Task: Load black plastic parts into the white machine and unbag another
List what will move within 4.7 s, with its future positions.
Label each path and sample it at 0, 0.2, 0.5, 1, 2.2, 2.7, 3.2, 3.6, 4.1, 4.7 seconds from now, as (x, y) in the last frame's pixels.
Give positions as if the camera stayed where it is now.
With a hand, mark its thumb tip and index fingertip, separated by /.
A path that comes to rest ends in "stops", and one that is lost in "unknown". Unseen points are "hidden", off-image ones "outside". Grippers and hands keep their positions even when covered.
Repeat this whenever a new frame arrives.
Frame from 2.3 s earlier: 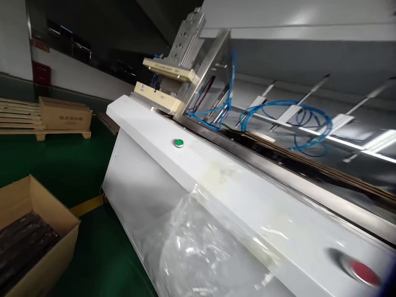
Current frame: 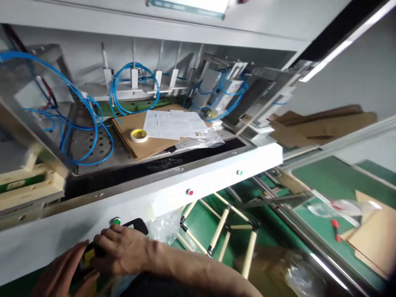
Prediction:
black plastic part: (114, 242) (135, 220) (156, 185) (160, 188) (156, 186) (151, 184) (158, 182) (163, 189) (159, 195) (154, 189)
clear plastic wrap: (152, 200) (152, 200) (152, 200) (152, 200) (152, 200) (150, 193) (155, 184) (160, 188) (156, 193) (151, 183)
left hand: (97, 262)/(97, 237) (119, 234)/(116, 213) (146, 198)/(142, 183) (150, 195)/(149, 181) (135, 202)/(135, 202) (128, 193)/(125, 190) (155, 192)/(150, 176) (154, 199)/(150, 184) (156, 199)/(152, 184) (148, 198)/(149, 184)
right hand: (95, 261)/(93, 256) (138, 233)/(131, 227) (171, 205)/(167, 202) (172, 204)/(166, 201) (176, 189)/(172, 188) (171, 181)/(167, 179) (174, 178)/(164, 170) (172, 195)/(165, 187) (164, 197)/(158, 191) (159, 184)/(156, 177)

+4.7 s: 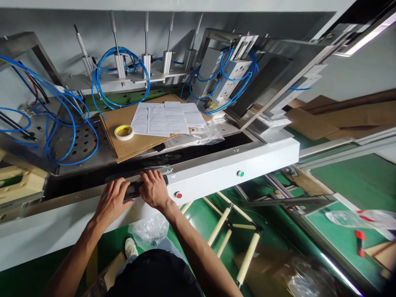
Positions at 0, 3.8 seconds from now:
clear plastic wrap: (137, 181) outside

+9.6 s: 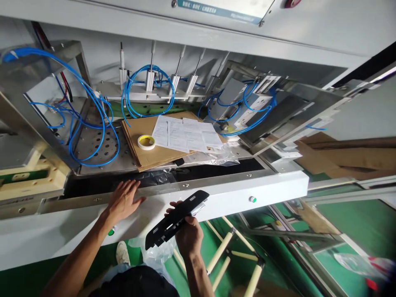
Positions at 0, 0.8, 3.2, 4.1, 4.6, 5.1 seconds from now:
black plastic part: (177, 219) (144, 202) hidden hidden hidden hidden
clear plastic wrap: (152, 188) (150, 200) stops
left hand: (142, 195)/(139, 182) (120, 230)/(121, 202) (59, 256)/(47, 243) unknown
right hand: (184, 214)/(178, 203) (149, 209)/(157, 182) (87, 255)/(80, 246) (250, 208)/(252, 204) (222, 206)/(225, 198) (173, 178)/(173, 181)

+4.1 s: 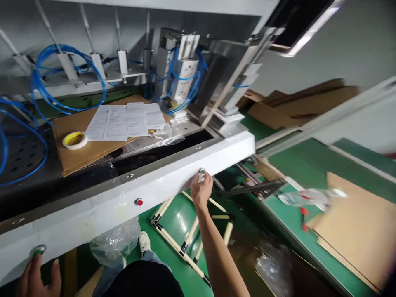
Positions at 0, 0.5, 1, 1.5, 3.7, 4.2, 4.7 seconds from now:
right hand: (200, 175)/(204, 170) (167, 181)/(171, 172) (119, 165)/(123, 169) (107, 203)/(112, 175) unknown

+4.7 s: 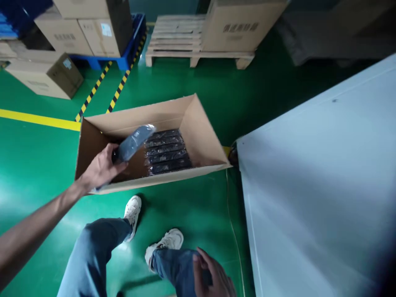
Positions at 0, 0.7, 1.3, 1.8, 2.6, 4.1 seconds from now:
black plastic part in clear bag: (132, 144) outside hidden outside outside outside
left hand: (125, 162)/(119, 149) outside unknown
right hand: (192, 257)/(191, 246) outside unknown

